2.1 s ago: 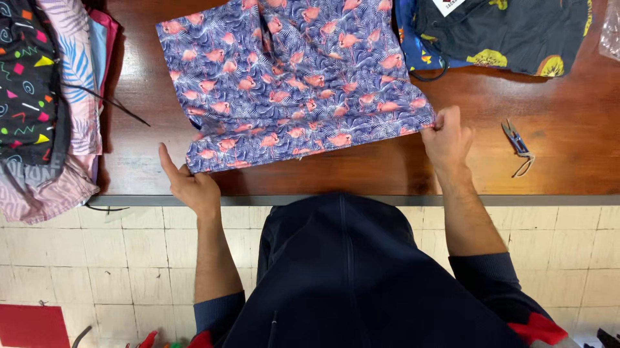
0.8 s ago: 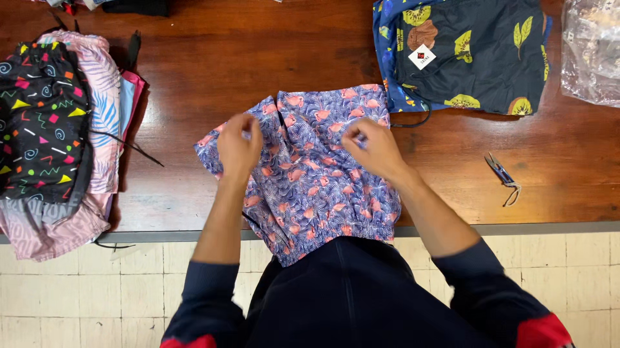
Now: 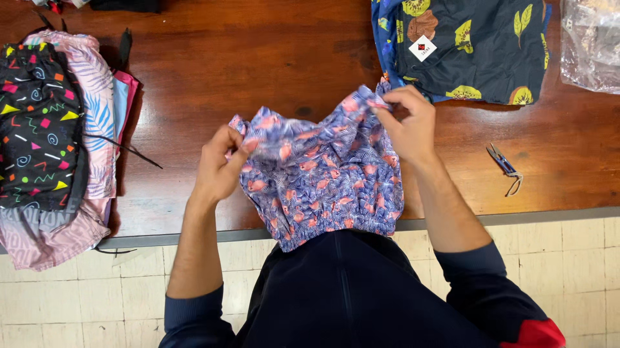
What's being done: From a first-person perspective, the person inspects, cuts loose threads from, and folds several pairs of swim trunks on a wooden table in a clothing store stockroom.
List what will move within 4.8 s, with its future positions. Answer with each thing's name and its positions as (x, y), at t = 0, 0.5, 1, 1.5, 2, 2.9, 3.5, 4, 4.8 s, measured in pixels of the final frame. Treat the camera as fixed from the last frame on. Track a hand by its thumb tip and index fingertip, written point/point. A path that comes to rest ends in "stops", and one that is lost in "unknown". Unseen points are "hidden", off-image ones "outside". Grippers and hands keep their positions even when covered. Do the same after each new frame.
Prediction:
purple flamingo-print swim trunks: (320, 174) (330, 188) (329, 188) (325, 192) (328, 190) (344, 199) (355, 192) (340, 150) (341, 125)
left hand: (247, 148)/(243, 150) (298, 208)/(288, 208) (300, 234)/(298, 231) (305, 214)/(293, 225) (304, 204)/(296, 208) (362, 170)/(381, 120) (355, 167)/(323, 182) (251, 108)/(227, 136) (304, 147)/(270, 146)
right hand: (372, 109)/(378, 101) (392, 189)/(389, 176) (375, 178)/(383, 183) (364, 175)/(370, 185) (367, 161)/(370, 177) (385, 165)/(356, 125) (408, 183)/(400, 140) (403, 105)/(459, 119) (396, 126)/(466, 102)

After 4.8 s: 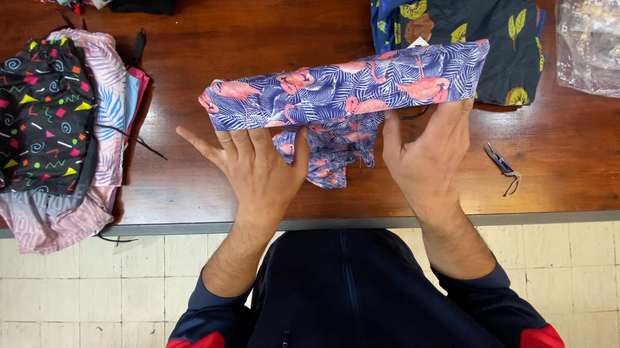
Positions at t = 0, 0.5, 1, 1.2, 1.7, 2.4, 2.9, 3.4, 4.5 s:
purple flamingo-print swim trunks: (334, 102) (335, 104) (336, 142) (334, 133) (332, 137) (336, 137) (334, 139) (343, 131) (346, 128)
small blue thread snips: (500, 161) (500, 161) (500, 161) (500, 161) (500, 161) (500, 161) (500, 161) (500, 161) (469, 161)
left hand: (299, 124)/(267, 122) (300, 126)/(263, 110) (248, 145)/(242, 164) (232, 88)/(230, 113) (329, 162)/(325, 151) (310, 149)/(314, 140) (295, 156)/(307, 150) (347, 151)/(346, 156) (357, 157)/(353, 165)
right hand: (389, 108)/(454, 80) (414, 105)/(449, 79) (443, 116)/(445, 137) (427, 70)/(429, 89) (365, 144)/(371, 124) (371, 150)/(369, 144) (389, 149)/(389, 152) (380, 154)/(378, 145) (471, 162)/(469, 159)

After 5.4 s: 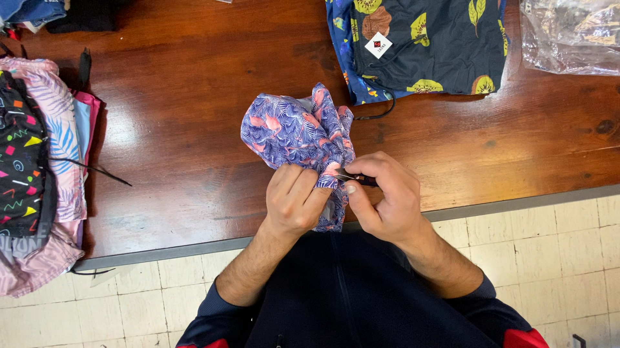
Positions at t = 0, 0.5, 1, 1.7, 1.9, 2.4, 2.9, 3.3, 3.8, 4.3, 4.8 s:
purple flamingo-print swim trunks: (305, 145) (306, 147) (306, 147) (309, 146) (310, 146) (310, 146) (302, 146) (303, 150) (303, 150) (303, 149) (296, 165)
small blue thread snips: (358, 178) (360, 180) (360, 183) (359, 184) (358, 184) (373, 173) (330, 179) (364, 145) (409, 157) (413, 165) (413, 165)
left hand: (330, 184)/(328, 185) (331, 185)/(328, 185) (328, 186)/(329, 185) (326, 184)/(331, 182) (327, 184)/(330, 183) (326, 173)/(326, 182) (298, 160)/(289, 155) (230, 157)/(243, 150) (268, 178)/(270, 161) (282, 173)/(290, 171) (282, 188)/(289, 197)
right hand: (346, 183)/(345, 168) (343, 180)/(339, 168) (346, 181)/(341, 170) (343, 184)/(342, 171) (343, 181)/(340, 170) (344, 183)/(355, 157) (303, 191)/(317, 169) (352, 147)/(358, 142) (403, 161)/(412, 151) (303, 172)/(299, 167) (314, 173)/(324, 185)

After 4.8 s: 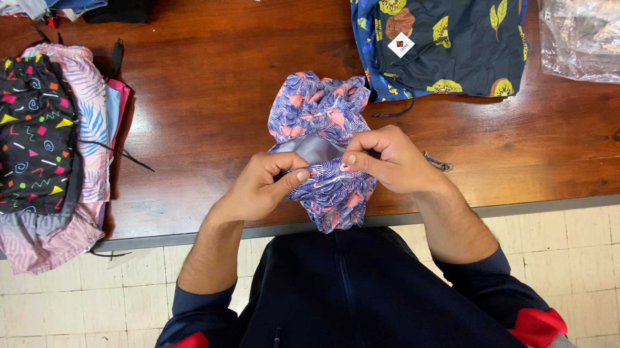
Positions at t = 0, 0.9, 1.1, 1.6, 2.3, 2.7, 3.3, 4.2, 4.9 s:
purple flamingo-print swim trunks: (322, 150) (302, 147) (295, 143) (300, 158) (358, 275) outside (332, 328) (369, 322) (353, 340)
left hand: (307, 171)/(313, 181) (338, 227)/(338, 204) (332, 225)/(335, 193) (343, 221)/(347, 207) (342, 327)/(343, 309) outside (243, 307)/(237, 319) (352, 329)/(337, 301) (332, 324)/(323, 295)
right hand: (340, 157)/(347, 170) (364, 211)/(362, 211) (457, 267)/(448, 277) unknown

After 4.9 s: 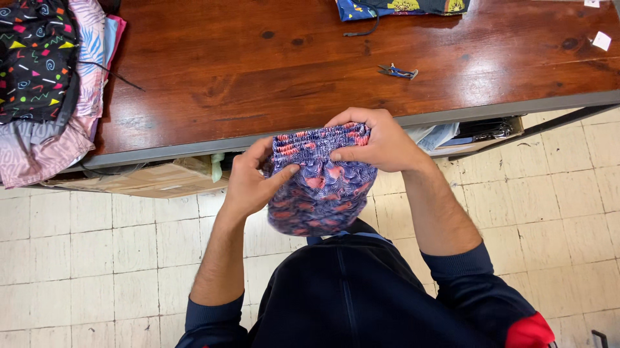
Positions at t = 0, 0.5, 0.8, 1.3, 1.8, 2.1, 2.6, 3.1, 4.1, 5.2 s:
purple flamingo-print swim trunks: (320, 179) (340, 130) (310, 109) (295, 114) (295, 114) (298, 114) (299, 104) (333, 112) (328, 69) (381, 16)
left hand: (300, 169)/(290, 139) (320, 121)/(311, 102) (269, 78)/(264, 58) (265, 85)/(255, 57) (276, 84)/(258, 60) (277, 85)/(258, 61) (236, 81)/(207, 64) (243, 99)/(250, 104) (276, 79)/(287, 75) outside
right hand: (330, 160)/(327, 127) (343, 132)/(330, 82) (370, 95)/(364, 88) (294, 91)/(304, 57) (298, 100)/(319, 67) (300, 70)/(316, 45) (307, 93)/(316, 77) (237, 107)/(249, 91) outside outside

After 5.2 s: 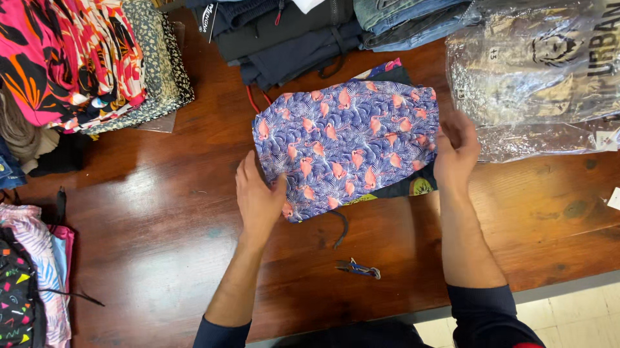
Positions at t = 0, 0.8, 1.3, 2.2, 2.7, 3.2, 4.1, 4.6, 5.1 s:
purple flamingo-print swim trunks: (344, 145) (341, 126) (349, 110) stops
black swim trunks with neon shapes: (15, 295) (15, 295) (15, 295) (15, 295) outside outside outside outside (230, 325)
left hand: (286, 179)/(259, 153) (256, 177)/(242, 151) (205, 340)/(199, 320) outside (41, 316)/(12, 317) outside outside outside (151, 291)/(155, 277)
right hand: (433, 137)/(452, 112) (368, 126)/(377, 104) (219, 317)/(206, 300) outside (79, 326)/(89, 338) outside outside outside (302, 313)/(303, 295)

